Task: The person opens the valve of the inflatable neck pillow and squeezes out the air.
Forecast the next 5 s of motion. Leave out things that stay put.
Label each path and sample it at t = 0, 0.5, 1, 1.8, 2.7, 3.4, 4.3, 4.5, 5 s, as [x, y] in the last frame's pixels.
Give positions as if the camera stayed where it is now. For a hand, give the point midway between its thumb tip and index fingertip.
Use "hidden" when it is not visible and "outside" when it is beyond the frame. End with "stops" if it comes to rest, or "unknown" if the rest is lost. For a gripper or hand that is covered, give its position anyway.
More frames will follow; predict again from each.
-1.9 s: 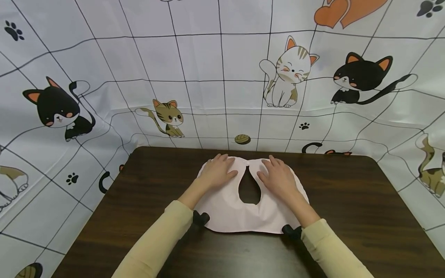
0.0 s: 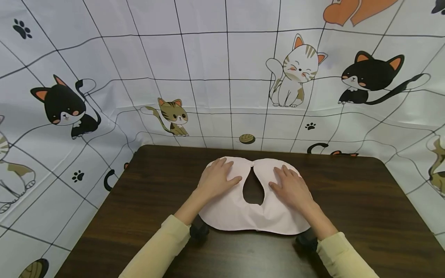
left hand: [234, 170] [235, 174] [233, 174] [234, 183] [233, 185] [231, 188] [230, 195] [230, 195] [230, 200]
right hand: [270, 175] [268, 177] [269, 176] [269, 183] [269, 186] [272, 193] [273, 196] [272, 196] [273, 201]

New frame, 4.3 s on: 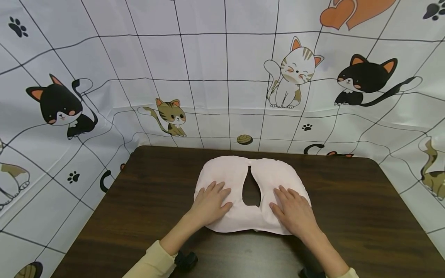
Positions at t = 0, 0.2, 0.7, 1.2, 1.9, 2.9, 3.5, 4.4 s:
left hand: [228, 196] [228, 196] [228, 201] [229, 209] [227, 209] [241, 222] [237, 226] [235, 181]
right hand: [270, 196] [270, 196] [270, 201] [270, 207] [268, 209] [257, 225] [256, 229] [265, 179]

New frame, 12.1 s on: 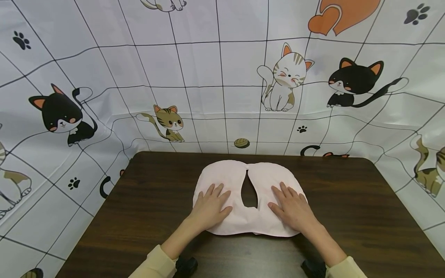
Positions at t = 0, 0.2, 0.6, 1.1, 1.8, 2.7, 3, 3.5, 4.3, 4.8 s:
left hand: [229, 198] [227, 198] [227, 200] [224, 206] [222, 211] [233, 216] [236, 223] [234, 225] [230, 187] [233, 173]

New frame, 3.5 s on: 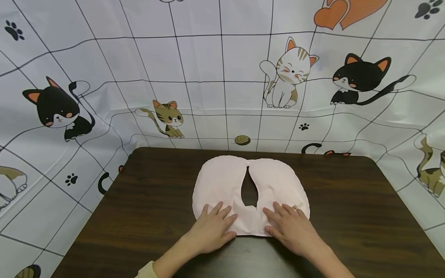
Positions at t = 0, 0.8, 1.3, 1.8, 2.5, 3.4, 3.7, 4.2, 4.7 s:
left hand: [234, 224] [230, 185] [234, 170] [234, 171] [234, 172] [232, 173] [231, 175] [232, 177] [233, 179]
right hand: [262, 218] [260, 182] [255, 166] [254, 170] [256, 172] [259, 174] [260, 177] stops

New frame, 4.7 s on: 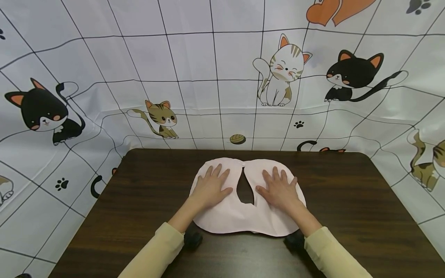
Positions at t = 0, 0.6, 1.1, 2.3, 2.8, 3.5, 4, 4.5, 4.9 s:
left hand: [228, 179] [230, 190] [229, 193] [232, 204] [231, 209] [231, 209] [234, 214] [235, 221] [238, 227]
right hand: [258, 179] [258, 185] [259, 186] [258, 195] [258, 198] [259, 198] [255, 207] [250, 221] [248, 226]

